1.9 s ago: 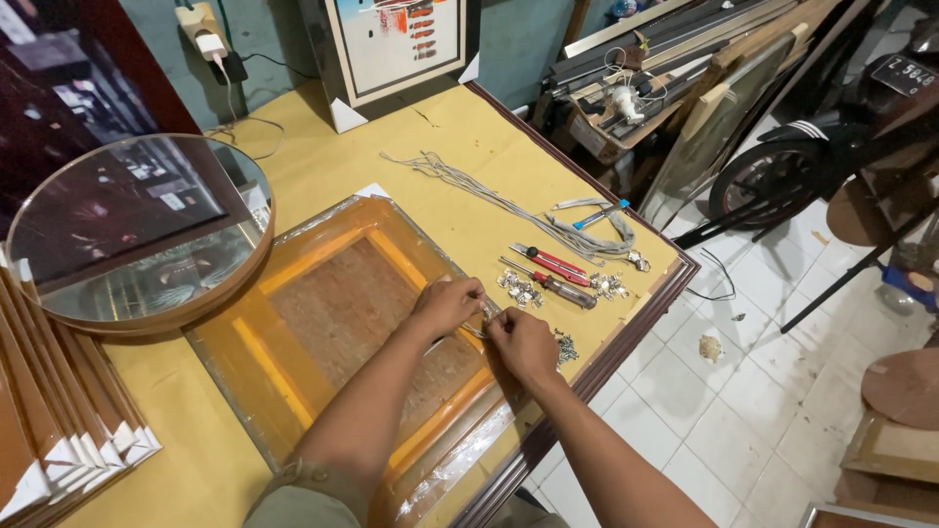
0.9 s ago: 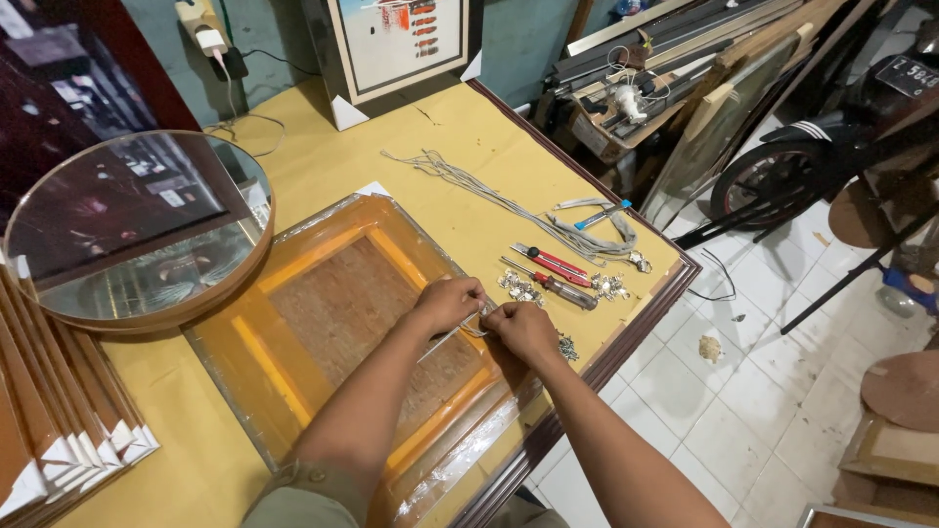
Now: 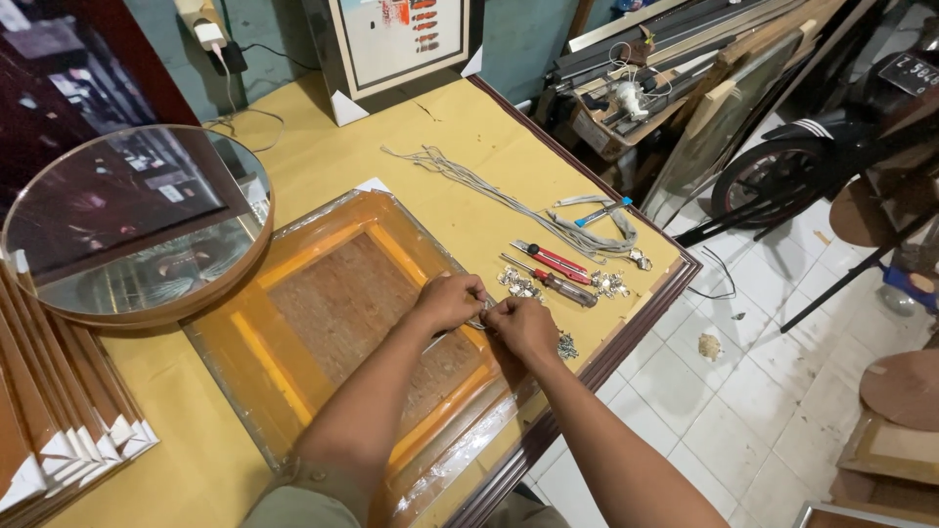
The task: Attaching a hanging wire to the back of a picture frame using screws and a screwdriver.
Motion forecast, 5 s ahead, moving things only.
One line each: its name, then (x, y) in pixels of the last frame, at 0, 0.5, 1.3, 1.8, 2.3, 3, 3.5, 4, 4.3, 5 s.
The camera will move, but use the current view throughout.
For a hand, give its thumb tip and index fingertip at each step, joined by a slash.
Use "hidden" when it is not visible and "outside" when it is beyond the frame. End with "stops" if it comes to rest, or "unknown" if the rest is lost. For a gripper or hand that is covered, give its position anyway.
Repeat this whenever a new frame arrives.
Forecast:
grey hanging wire: (449, 333) (449, 332) (449, 333) (476, 326) (478, 321) (476, 322) (477, 320) (477, 319) (473, 322) (447, 331)
right hand: (483, 317)/(488, 324) (487, 314)/(487, 317) (491, 313)/(487, 314) (490, 316)/(485, 314) (502, 308)/(494, 298) (493, 308)/(496, 304) (487, 306)/(495, 301) (506, 309)/(492, 281) (504, 308)/(496, 294) (493, 313)/(496, 309)

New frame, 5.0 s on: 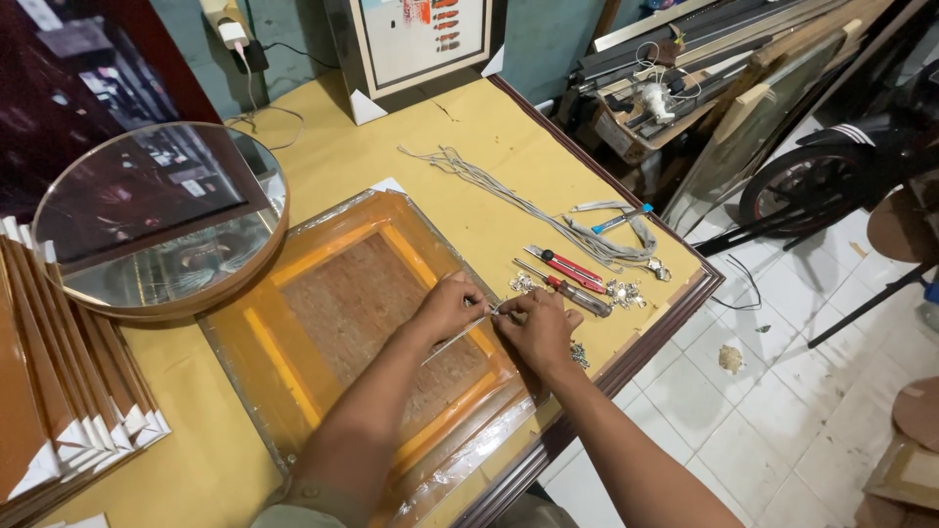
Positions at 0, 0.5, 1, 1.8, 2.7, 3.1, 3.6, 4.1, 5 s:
grey hanging wire: (455, 337) (450, 345) (457, 338) (453, 342) (493, 306) (480, 306) (485, 308) (458, 345) (456, 348)
right hand: (502, 321)/(505, 317) (502, 317)/(506, 320) (502, 304)/(507, 294) (506, 314)/(505, 308) (500, 314)/(503, 314) (503, 312)/(500, 306) (505, 305)/(503, 303) (496, 307)/(503, 307) (508, 311)/(511, 309)

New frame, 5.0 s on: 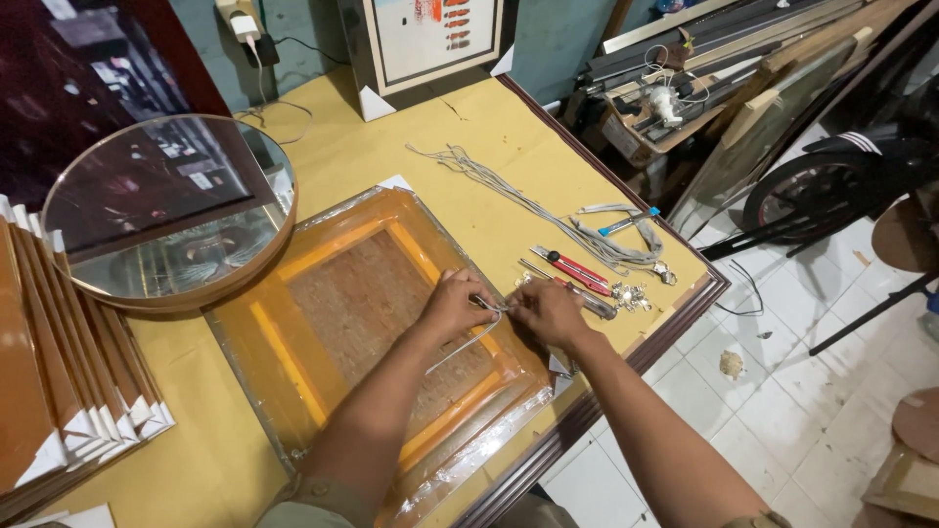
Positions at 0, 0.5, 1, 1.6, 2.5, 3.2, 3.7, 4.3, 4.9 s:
grey hanging wire: (461, 348) (456, 350) (455, 354) (456, 346) (498, 308) (381, 401) (391, 417) (402, 397) (410, 395)
left hand: (493, 320)/(491, 308) (487, 314)/(488, 305) (497, 309)/(496, 307) (506, 303)/(506, 305) (500, 314)/(508, 299) (475, 319)/(464, 298) (495, 372)/(477, 372) (486, 351)/(483, 347) (499, 343)/(494, 332)
right hand: (514, 312)/(516, 310) (516, 313)/(518, 310) (520, 320)/(517, 307) (521, 303)/(529, 316) (509, 308)/(505, 310) (495, 308)/(491, 299) (479, 339)/(476, 316) (496, 343)/(484, 332) (497, 327)/(490, 329)

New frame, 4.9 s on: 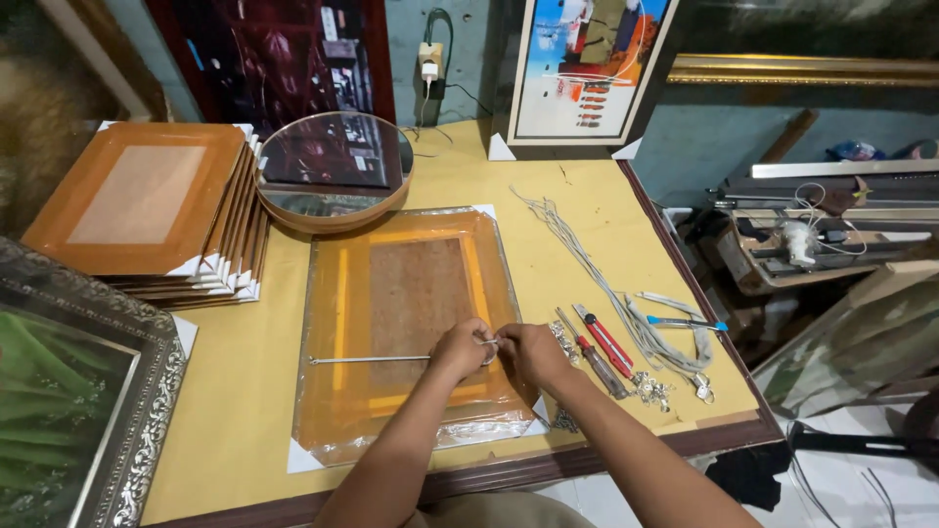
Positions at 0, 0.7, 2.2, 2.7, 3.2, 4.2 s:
red utility knife: (606, 342) (606, 342) (585, 328) (588, 312) (513, 346) (526, 325)
left hand: (492, 353)/(493, 343) (499, 327)/(487, 316) (498, 344)/(493, 344) (495, 327)/(500, 332) (487, 322)/(483, 338) (505, 332)/(504, 340)
right hand: (501, 344)/(496, 345) (507, 327)/(516, 313) (566, 325)/(566, 321) (575, 317)/(582, 315) (517, 355)/(525, 349) (534, 336)/(534, 324)

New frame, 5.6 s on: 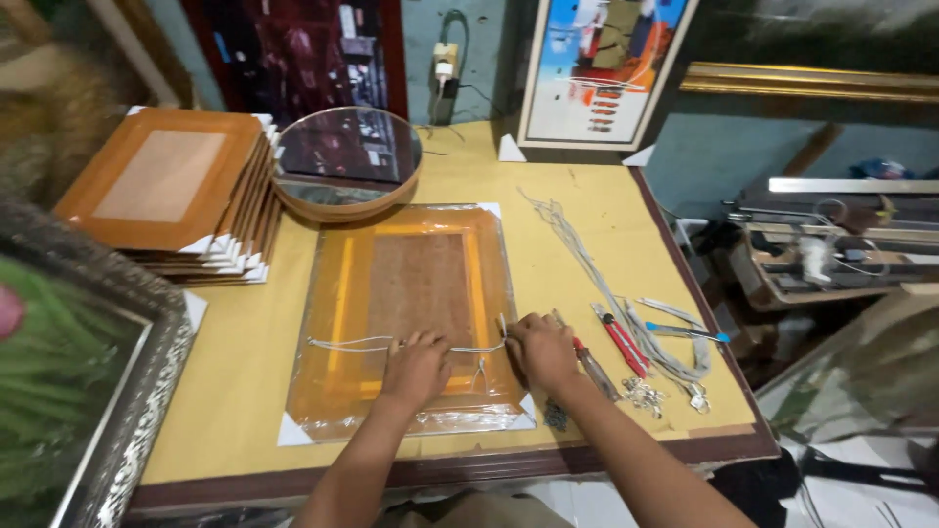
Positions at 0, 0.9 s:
grey hanging wire: (409, 348) (413, 369)
left hand: (448, 368)/(450, 350) (321, 384)/(287, 374)
right hand: (512, 342)/(506, 335) (493, 370)/(505, 344)

